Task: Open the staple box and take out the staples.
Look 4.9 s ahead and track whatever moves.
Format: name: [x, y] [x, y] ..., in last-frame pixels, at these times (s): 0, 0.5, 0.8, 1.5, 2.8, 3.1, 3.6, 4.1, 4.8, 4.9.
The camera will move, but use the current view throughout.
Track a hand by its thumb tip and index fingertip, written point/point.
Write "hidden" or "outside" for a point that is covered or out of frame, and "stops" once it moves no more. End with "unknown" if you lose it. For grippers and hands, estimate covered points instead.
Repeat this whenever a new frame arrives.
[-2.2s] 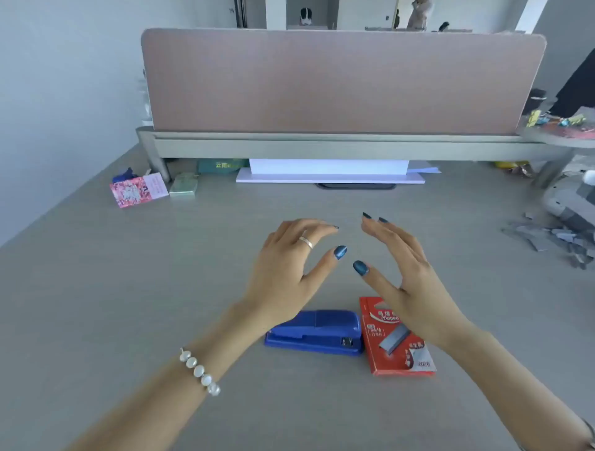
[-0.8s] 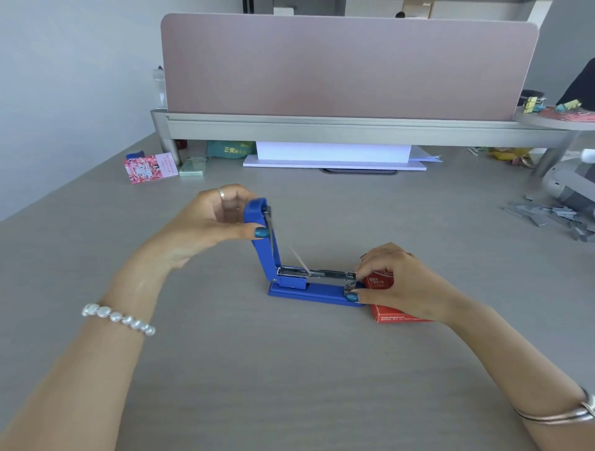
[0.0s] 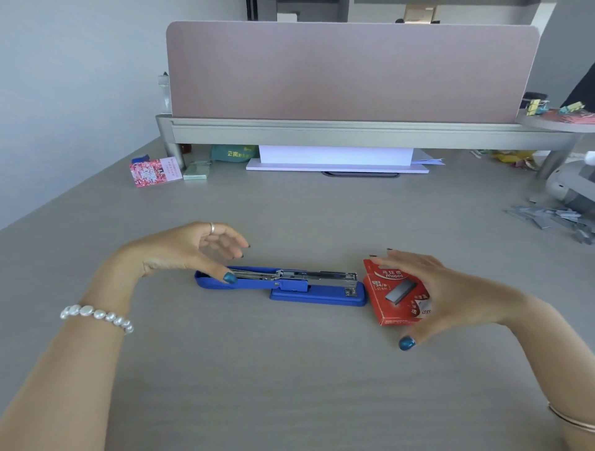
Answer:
red staple box: [398, 292] [385, 260] [406, 267] [411, 267] [414, 268] [411, 274] [409, 274] [411, 270] [397, 264] [397, 264]
left hand: [234, 283]/[249, 252] [364, 258]/[384, 235] [387, 262]/[402, 246] [383, 244]/[391, 241] [385, 260]/[390, 256] [384, 268]/[382, 263] [391, 262]/[389, 256] [372, 216]/[365, 209] [390, 256]/[395, 218] [389, 254]/[397, 217]
right hand: [402, 350]/[370, 261] [393, 291]/[365, 245] [419, 290]/[375, 251] [429, 294]/[378, 263] [419, 287]/[379, 260] [415, 291]/[377, 265] [416, 303]/[376, 266] [428, 290]/[385, 245] [409, 264]/[370, 248] [410, 266]/[374, 247]

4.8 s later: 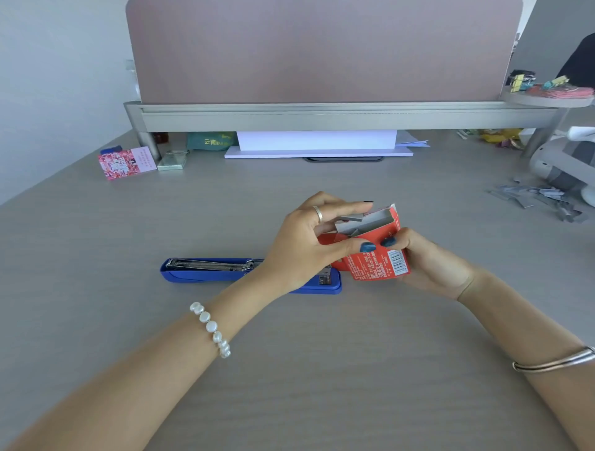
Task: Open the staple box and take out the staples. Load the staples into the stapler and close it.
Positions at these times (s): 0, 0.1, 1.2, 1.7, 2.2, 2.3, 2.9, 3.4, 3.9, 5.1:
red staple box: [370, 249] [370, 249] [373, 245] [371, 247] [367, 253] [368, 253] [354, 248] stops
silver strip of staples: hidden hidden hidden hidden hidden hidden hidden [309, 244] [311, 259] [314, 265]
left hand: [362, 240]/[367, 201] [361, 239]/[368, 200] [358, 212]/[370, 199] [360, 216]/[367, 206] [354, 212]/[361, 202] [350, 207]/[357, 200] [310, 241]/[318, 222] [311, 231]/[313, 206] [277, 218]/[284, 218] [279, 263]/[279, 245]
right hand: [381, 248]/[343, 234] [382, 250]/[347, 232] [394, 207]/[384, 210] [391, 217]/[379, 217] [382, 247]/[377, 237] [381, 243]/[377, 235] [349, 286]/[352, 274] [318, 257]/[316, 239] [324, 263]/[316, 256] [328, 271]/[321, 266]

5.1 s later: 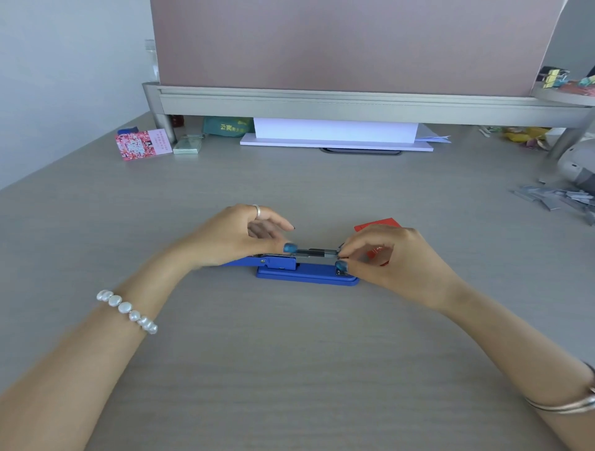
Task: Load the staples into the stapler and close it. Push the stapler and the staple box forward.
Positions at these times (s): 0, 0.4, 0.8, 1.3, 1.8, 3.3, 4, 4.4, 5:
blue stapler: [279, 266] [275, 263] [286, 253] [317, 254] [321, 256] [321, 234] [320, 177] [317, 151] [319, 148]
red staple box: [379, 238] [379, 238] [379, 238] [379, 238] [379, 238] [390, 246] [380, 189] [372, 162] [372, 158]
left hand: [297, 251]/[296, 234] [222, 277]/[248, 244] [265, 232]/[265, 163] [323, 257]/[336, 231] [325, 252]/[339, 236] [322, 244]/[335, 226] [321, 185]/[330, 172] [318, 160]/[325, 151] [317, 157]/[324, 148]
right hand: [346, 262]/[340, 256] [347, 284]/[335, 239] [347, 282]/[335, 237] [345, 280]/[336, 229] [353, 284]/[343, 222] [383, 288]/[366, 248] [374, 214]/[368, 193] [370, 182]/[366, 167] [369, 185]/[365, 162]

